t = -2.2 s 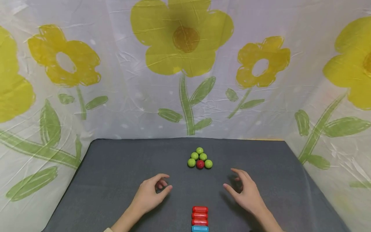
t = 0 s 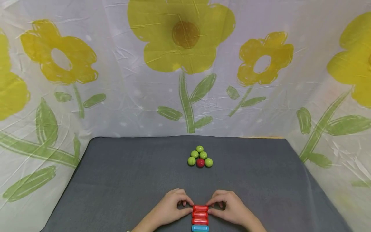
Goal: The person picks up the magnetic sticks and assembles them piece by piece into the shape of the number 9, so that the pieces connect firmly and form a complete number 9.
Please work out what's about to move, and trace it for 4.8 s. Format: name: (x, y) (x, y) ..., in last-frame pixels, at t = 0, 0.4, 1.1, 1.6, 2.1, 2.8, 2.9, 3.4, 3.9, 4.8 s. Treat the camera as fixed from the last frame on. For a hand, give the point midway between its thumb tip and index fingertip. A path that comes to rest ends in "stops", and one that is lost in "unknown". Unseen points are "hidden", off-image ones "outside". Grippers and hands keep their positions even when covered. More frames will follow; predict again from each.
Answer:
red magnetic stick: (201, 208) (200, 206) (198, 196) (196, 187) stops
green magnetic ball: (209, 162) (209, 162) (209, 162) (209, 162) (209, 162) (209, 162) (209, 162) (208, 163) (209, 164) (206, 182)
left hand: (190, 206) (191, 204) (190, 196) (189, 185) stops
right hand: (201, 206) (200, 205) (198, 196) (196, 187) (200, 178) (205, 161) (204, 161) (203, 162) (204, 164) (201, 180)

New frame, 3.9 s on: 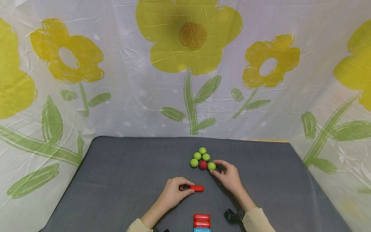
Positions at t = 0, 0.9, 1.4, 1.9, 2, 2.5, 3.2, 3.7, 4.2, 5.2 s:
green magnetic ball: (212, 166) (209, 184) (209, 184) stops
left hand: (191, 186) (190, 186) (190, 186) (190, 185) (190, 184) (190, 185) (190, 184) (187, 174) (185, 160) (191, 162)
right hand: (206, 166) (204, 182) (204, 183) stops

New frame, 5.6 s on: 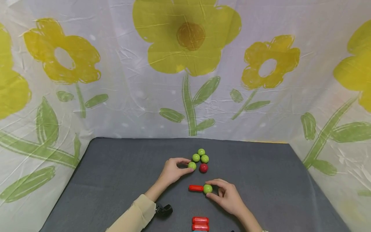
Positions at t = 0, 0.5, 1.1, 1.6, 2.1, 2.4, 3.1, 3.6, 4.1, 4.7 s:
green magnetic ball: (192, 166) (183, 177) (183, 186) (184, 186) (184, 187) (184, 186) (185, 186) stops
left hand: (188, 164) (180, 175) (181, 184) (181, 184) (181, 185) (181, 185) (181, 184) (182, 184) (194, 212) (195, 216)

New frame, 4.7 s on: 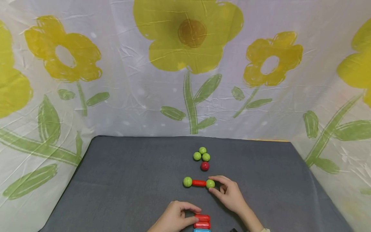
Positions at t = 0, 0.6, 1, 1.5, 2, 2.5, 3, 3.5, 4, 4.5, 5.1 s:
red magnetic stick: (202, 218) (202, 218) (200, 216) (191, 200) (180, 191) (178, 188) (180, 188) (181, 193) (183, 192) (185, 191) (189, 191)
left hand: (196, 214) (196, 214) (195, 212) (186, 197) (174, 190) (173, 188) (174, 189) (177, 194) (178, 194) (180, 193) (184, 193)

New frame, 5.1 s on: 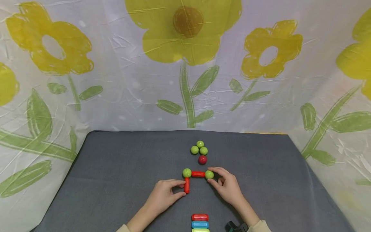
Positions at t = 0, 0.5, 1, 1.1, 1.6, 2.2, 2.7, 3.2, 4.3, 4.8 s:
red magnetic stick: (200, 217) (200, 217) (200, 217) (200, 217) (200, 217) (200, 217) (200, 217) (200, 217) (200, 215) (202, 204)
left hand: (182, 187) (183, 185) (183, 185) (183, 185) (183, 165) (186, 170) stops
right hand: (202, 173) (202, 173) (202, 173) (202, 173) (203, 173) (204, 173) (201, 192) (199, 212) (200, 211) (201, 202)

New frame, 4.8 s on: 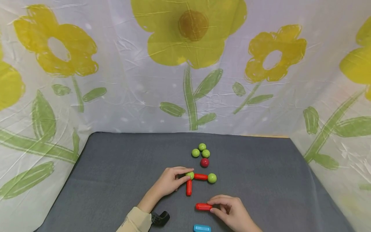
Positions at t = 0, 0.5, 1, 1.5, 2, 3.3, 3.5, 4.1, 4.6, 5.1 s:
red magnetic stick: (204, 207) (202, 215) stops
red magnetic ball: (205, 162) (205, 162) (205, 162) (204, 162) (205, 163) (191, 201) stops
right hand: (203, 205) (202, 211) (205, 166) (199, 161) (199, 162) (189, 199) (189, 199) (197, 191) (202, 206) (201, 211)

